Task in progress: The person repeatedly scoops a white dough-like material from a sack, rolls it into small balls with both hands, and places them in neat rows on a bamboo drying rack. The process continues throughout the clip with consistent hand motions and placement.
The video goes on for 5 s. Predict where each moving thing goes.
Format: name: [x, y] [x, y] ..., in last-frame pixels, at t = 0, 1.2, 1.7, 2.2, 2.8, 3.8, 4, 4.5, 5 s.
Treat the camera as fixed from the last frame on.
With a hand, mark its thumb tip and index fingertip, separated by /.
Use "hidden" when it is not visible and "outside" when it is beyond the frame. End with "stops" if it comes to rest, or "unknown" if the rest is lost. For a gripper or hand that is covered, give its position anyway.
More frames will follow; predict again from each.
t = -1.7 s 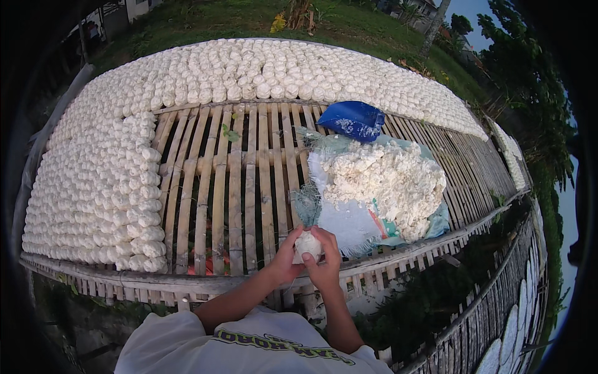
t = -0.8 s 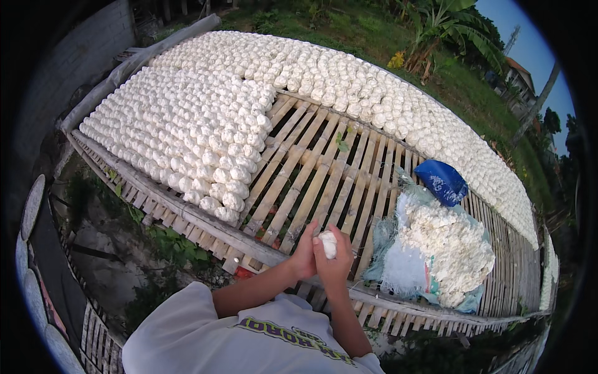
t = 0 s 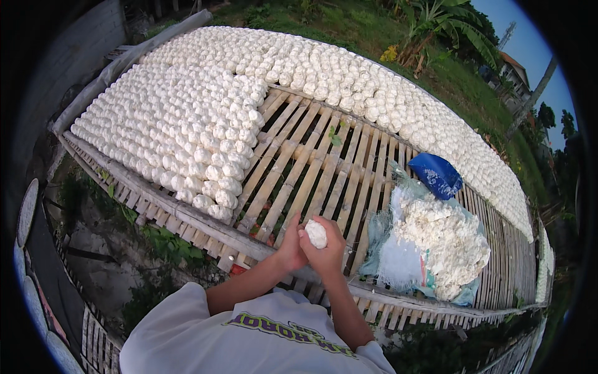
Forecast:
white dough ball: [316, 234] [333, 232] [288, 162] [256, 111] hidden hidden hidden hidden hidden
white dough ball: hidden hidden hidden hidden hidden hidden hidden [431, 255] [413, 254]
left hand: [297, 210]/[323, 222] [248, 216]/[243, 209] [247, 231]/[242, 228] [244, 236]/[241, 229] [237, 225]/[235, 222] [324, 266]/[321, 260] stops
right hand: [298, 237]/[314, 216] [348, 221]/[332, 220] [301, 149]/[286, 154] [260, 106]/[262, 104] [379, 241]/[375, 240] [416, 258]/[424, 253] [419, 254]/[428, 255] [430, 254]/[435, 250] [409, 269]/[415, 262]

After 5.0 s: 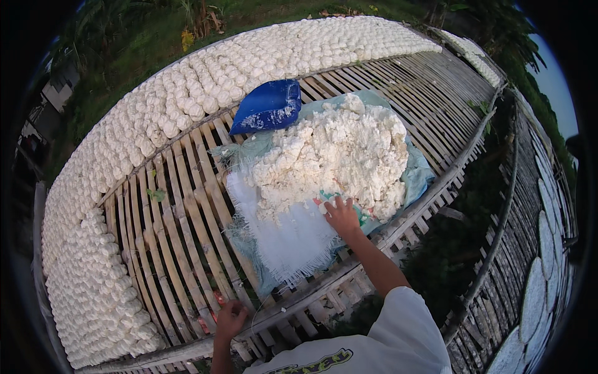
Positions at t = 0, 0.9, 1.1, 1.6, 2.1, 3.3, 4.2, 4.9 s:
white dough ball: [301, 220] [234, 284] [236, 280] [231, 289] [206, 294] [189, 316] [180, 319] [169, 329]
left hand: [246, 310]/[241, 305] [215, 265]/[233, 255] [222, 258]/[236, 250] [216, 262]/[231, 259] [186, 275]/[208, 273] [165, 293]/[194, 289] [166, 302]/[184, 294] [156, 311]/[172, 304]
right hand: [330, 217]/[329, 206] [233, 284]/[230, 254] [219, 282]/[216, 268] [213, 278]/[210, 270] [192, 301]/[193, 278] [176, 319]/[172, 301] [170, 333]/[162, 312] [164, 335]/[153, 320]

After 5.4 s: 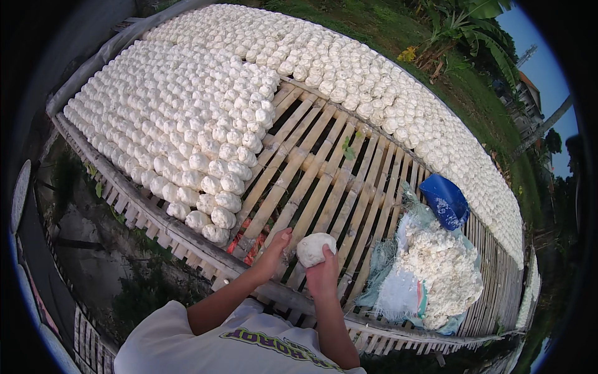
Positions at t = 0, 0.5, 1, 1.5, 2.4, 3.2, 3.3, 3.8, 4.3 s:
white dough ball: [315, 249] [314, 161] [269, 100] hidden hidden hidden hidden hidden hidden
left hand: [282, 235]/[289, 230] [245, 252]/[239, 247] [245, 268]/[241, 261] [236, 255]/[232, 251] [324, 299]/[323, 294] [328, 297]/[326, 294] stops
right hand: [326, 246]/[325, 236] [323, 150]/[319, 153] [276, 98]/[281, 95] [359, 242]/[349, 238] [398, 264]/[405, 259] [407, 257]/[412, 255] [400, 260]/[406, 258] [407, 266]/[405, 263] [387, 283]/[393, 276]

